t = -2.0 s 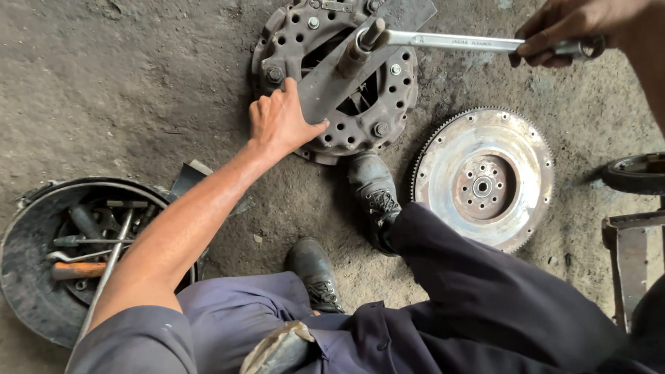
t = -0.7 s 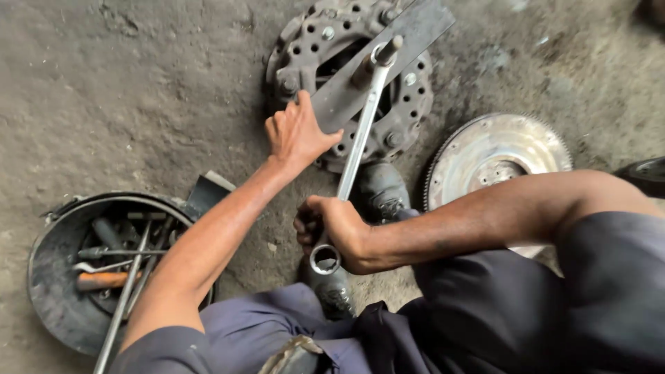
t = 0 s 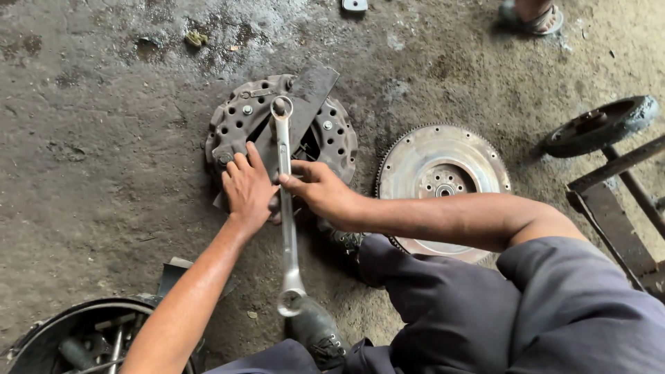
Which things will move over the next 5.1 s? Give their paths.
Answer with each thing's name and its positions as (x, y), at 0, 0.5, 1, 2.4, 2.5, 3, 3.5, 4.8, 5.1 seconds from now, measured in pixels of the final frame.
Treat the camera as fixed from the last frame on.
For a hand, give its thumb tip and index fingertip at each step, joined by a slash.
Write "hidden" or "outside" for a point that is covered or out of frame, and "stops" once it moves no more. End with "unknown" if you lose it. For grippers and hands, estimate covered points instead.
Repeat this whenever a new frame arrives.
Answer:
large double ring wrench: (287, 206) (364, 125) (357, 83) (373, 60) (371, 59) (370, 59) (390, 117) (357, 158) (320, 184)
left hand: (284, 179)/(247, 142) (277, 187)/(245, 144) (276, 189)/(243, 148) (282, 188)/(241, 164) (282, 187)/(239, 162) (283, 184)/(242, 161) (286, 182)/(242, 163) (287, 178)/(245, 164) (289, 175)/(248, 157)
right hand: (279, 175)/(269, 178) (340, 118)/(345, 131) (327, 91)/(336, 94) (396, 61)/(412, 47) (394, 60)/(413, 47) (397, 60)/(420, 40) (414, 121)/(446, 117) (390, 184)/(399, 202) (340, 200)/(349, 220)

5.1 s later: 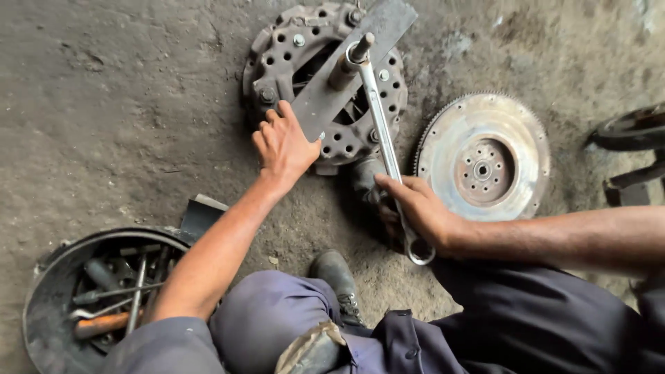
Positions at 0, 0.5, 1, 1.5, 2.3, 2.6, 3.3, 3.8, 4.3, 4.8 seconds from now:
large double ring wrench: (388, 154) (426, 68) (237, 260) (156, 344) (137, 313) stops
left hand: (321, 136)/(283, 106) (311, 217)/(278, 191) (248, 240)/(261, 233) (147, 307)/(142, 304) (175, 233)/(179, 225) (161, 256)/(168, 231) (56, 316)/(81, 300) (155, 286)/(161, 284) (107, 296)/(114, 291) outside
right hand: (382, 177)/(385, 199) (433, 103)/(430, 131) (281, 258)/(272, 239) (329, 240)/(319, 229) (352, 214)/(347, 203) (380, 220)/(371, 207) (380, 229)/(370, 221) (373, 229)/(363, 221) (368, 239)/(356, 225) (375, 222)/(380, 222)

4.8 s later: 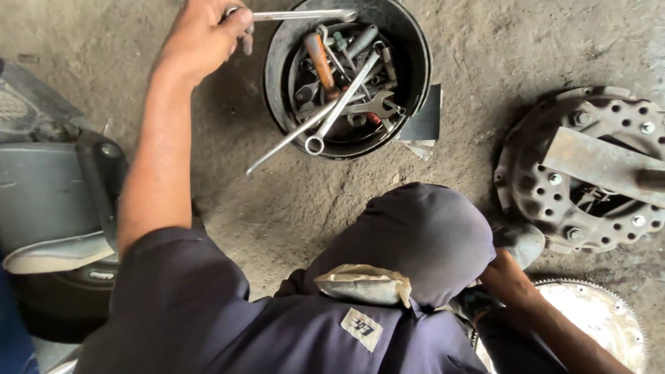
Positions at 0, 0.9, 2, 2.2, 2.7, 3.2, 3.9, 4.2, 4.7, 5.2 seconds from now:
small double ring wrench: (291, 15) (530, 240) (545, 204) (540, 203) (559, 226) (581, 241) (580, 245) (639, 267) (624, 258) (601, 253)
left hand: (251, 13)/(248, 26) (519, 223)/(513, 217) (537, 195)/(548, 176) (545, 188)/(568, 171) (535, 184)/(545, 175) (539, 196)/(533, 190) (564, 216)/(585, 203) (563, 217)/(583, 200) (562, 225)/(592, 204) (561, 226)/(588, 213)
right hand: (472, 263)/(468, 268) (526, 255)/(486, 245) (539, 218)/(520, 217) (530, 215)/(513, 214) (552, 241)/(535, 240) (575, 246)/(556, 247) (582, 250)/(564, 253) (631, 263)/(620, 259) (631, 253)/(625, 247) (608, 250)/(602, 243)

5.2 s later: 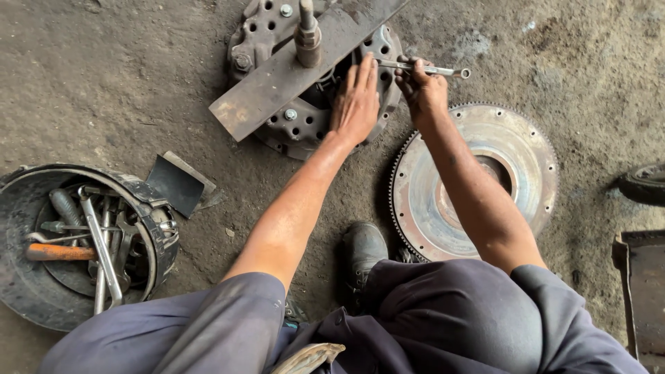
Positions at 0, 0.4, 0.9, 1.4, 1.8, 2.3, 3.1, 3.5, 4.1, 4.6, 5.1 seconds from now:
small double ring wrench: (420, 68) (423, 62) (422, 66) (423, 33) (394, 19) (415, 77) (404, 79) (432, 40) (396, 100) (390, 109) (429, 40)
left hand: (371, 91)/(371, 59) (380, 88)/(374, 58) (385, 92)/(374, 57) (385, 95)/(378, 57) (379, 99)/(374, 59) (379, 91)/(375, 53) (379, 94)/(376, 53) (380, 97)/(377, 60) (374, 96)/(376, 57) (368, 101)/(372, 58) (369, 93)/(372, 59)
right hand: (420, 61)/(412, 59) (421, 56)/(411, 58) (494, 60)/(477, 59) outside (401, 4)/(393, 8) (432, 75)/(425, 77) (388, 71)/(392, 85) (397, 58)/(404, 60) (386, 76)/(382, 93) (382, 76)/(378, 95) (391, 49)/(421, 60)

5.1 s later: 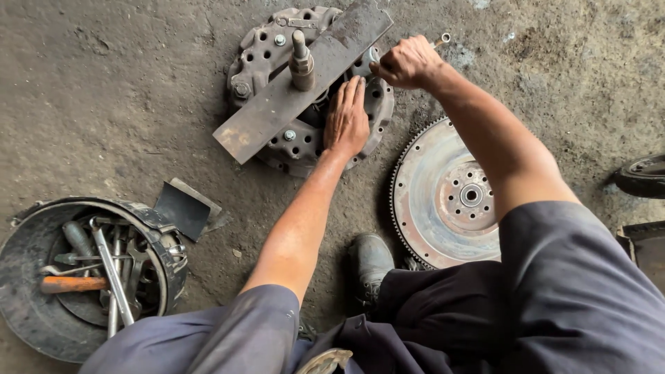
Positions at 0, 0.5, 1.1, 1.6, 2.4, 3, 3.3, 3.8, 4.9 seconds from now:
small double ring wrench: (407, 56) (386, 113) (376, 118) (402, 69) (372, 119) (402, 50) (374, 115) (397, 49) (397, 61)
left hand: (357, 108)/(357, 78) (357, 108)/(360, 76) (354, 117)/(360, 71) (353, 112)/(357, 81) (351, 121)/(359, 75) (356, 112)/(358, 87) (350, 115)/(350, 74) (351, 108)/(344, 70) (292, 130)/(291, 127)
right hand: (374, 67)/(403, 75) (375, 94)/(373, 112) (367, 85)/(365, 104) (373, 76)/(389, 80) (363, 92)/(358, 107) (386, 70)/(376, 69) (363, 91)/(363, 105) (368, 66)/(377, 69) (375, 73)/(366, 64)

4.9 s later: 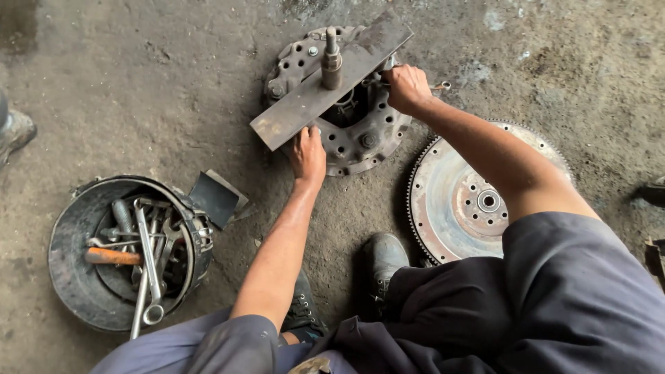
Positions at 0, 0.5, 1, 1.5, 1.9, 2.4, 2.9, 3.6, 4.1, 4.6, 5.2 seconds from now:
small double ring wrench: (414, 80) (408, 89) (405, 95) (410, 90) (403, 89) (403, 90) stops
right hand: (393, 90)/(386, 83) (386, 95)/(388, 91) (388, 100)/(393, 98) (388, 98)/(387, 90) (387, 100)/(385, 99) (387, 102)/(387, 101) (386, 100)/(388, 98) (384, 102)/(389, 100) (385, 104)/(389, 100) (385, 101)/(389, 99) (383, 100)/(380, 88)

